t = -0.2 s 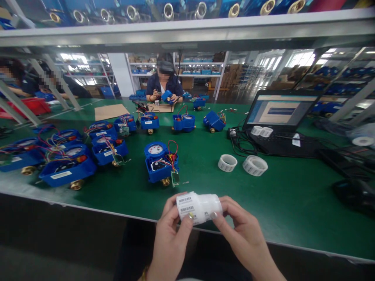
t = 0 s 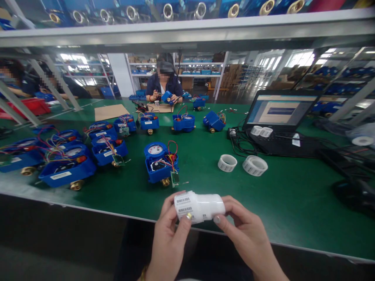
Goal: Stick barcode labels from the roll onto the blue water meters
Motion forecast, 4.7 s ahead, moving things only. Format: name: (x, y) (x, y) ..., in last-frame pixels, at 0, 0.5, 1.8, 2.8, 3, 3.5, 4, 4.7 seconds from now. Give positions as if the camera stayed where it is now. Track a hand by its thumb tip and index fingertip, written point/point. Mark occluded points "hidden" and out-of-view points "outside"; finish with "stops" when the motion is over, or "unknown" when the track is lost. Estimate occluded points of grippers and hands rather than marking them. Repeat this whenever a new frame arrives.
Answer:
barcode label roll: (199, 208) (200, 214) (193, 208) (191, 208) stops
left hand: (189, 214)/(192, 203) (198, 231)/(189, 194) (196, 221)/(199, 214) (192, 213)/(196, 206) (190, 213)/(195, 206) (191, 212)/(196, 208) (191, 212)/(197, 207) (190, 207)/(194, 201)
right hand: (214, 214)/(215, 221) (219, 222)/(214, 225) (207, 215)/(206, 221) (210, 210)/(210, 216) (211, 213)/(209, 203) (212, 213)/(208, 211) (214, 211)/(208, 209) (208, 214)/(204, 215)

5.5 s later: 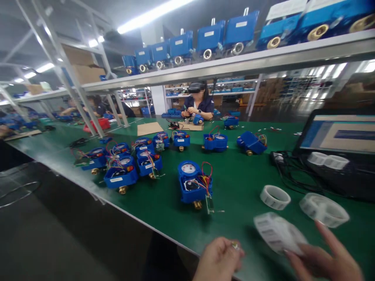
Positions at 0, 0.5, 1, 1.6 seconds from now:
blue water meter: (194, 184) (198, 189) (199, 201) (210, 203)
left hand: (236, 243)/(240, 253) (186, 189)/(181, 188) (190, 200)/(195, 205) (197, 199)/(205, 204)

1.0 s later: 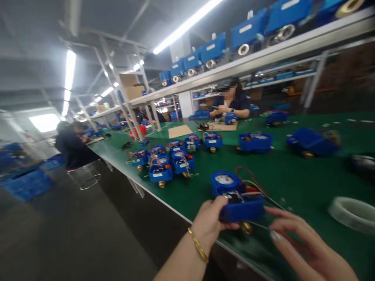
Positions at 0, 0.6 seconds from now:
blue water meter: (236, 199) (249, 201)
left hand: (226, 197)/(231, 203) (233, 196)/(243, 202)
right hand: (276, 232)/(274, 233) (275, 204)/(271, 211)

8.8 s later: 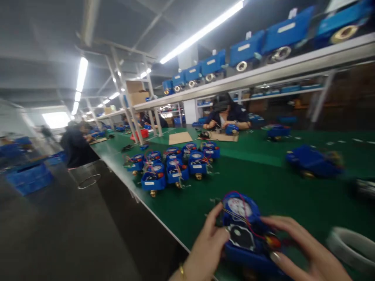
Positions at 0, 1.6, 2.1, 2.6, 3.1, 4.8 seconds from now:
blue water meter: (249, 234) hidden hidden (248, 229) (251, 217) hidden

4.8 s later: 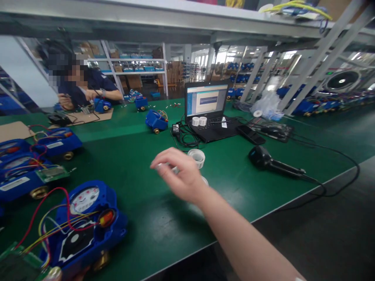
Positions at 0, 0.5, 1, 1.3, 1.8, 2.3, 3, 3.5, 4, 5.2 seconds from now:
barcode label roll: (196, 158) (195, 158) (132, 224) outside outside outside outside outside outside outside
right hand: (159, 164)/(153, 170) (201, 167)/(198, 163) (125, 259)/(133, 252) outside outside outside outside outside outside outside

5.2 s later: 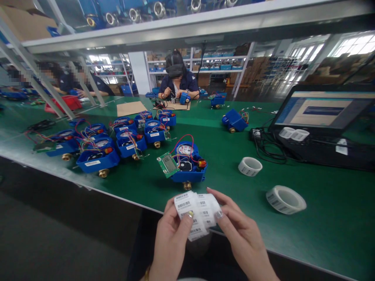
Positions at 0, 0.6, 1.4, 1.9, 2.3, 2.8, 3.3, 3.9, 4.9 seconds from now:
white barcode sticker: hidden hidden hidden hidden hidden (212, 216) (214, 224) (207, 217) (219, 192)
left hand: (192, 211)/(191, 198) (200, 220)/(197, 205) (196, 216)/(202, 204) (199, 218)/(205, 209) (195, 213)/(202, 205) (203, 218)/(204, 208) (204, 216)/(204, 206) (203, 214)/(204, 213) (200, 211)/(201, 204)
right hand: (217, 213)/(213, 226) (214, 209)/(215, 224) (218, 212)/(216, 222) (218, 219)/(214, 219) (220, 211)/(222, 225) (222, 212)/(224, 226) (218, 221)/(217, 228) (216, 223)/(210, 222) (218, 228)/(227, 207)

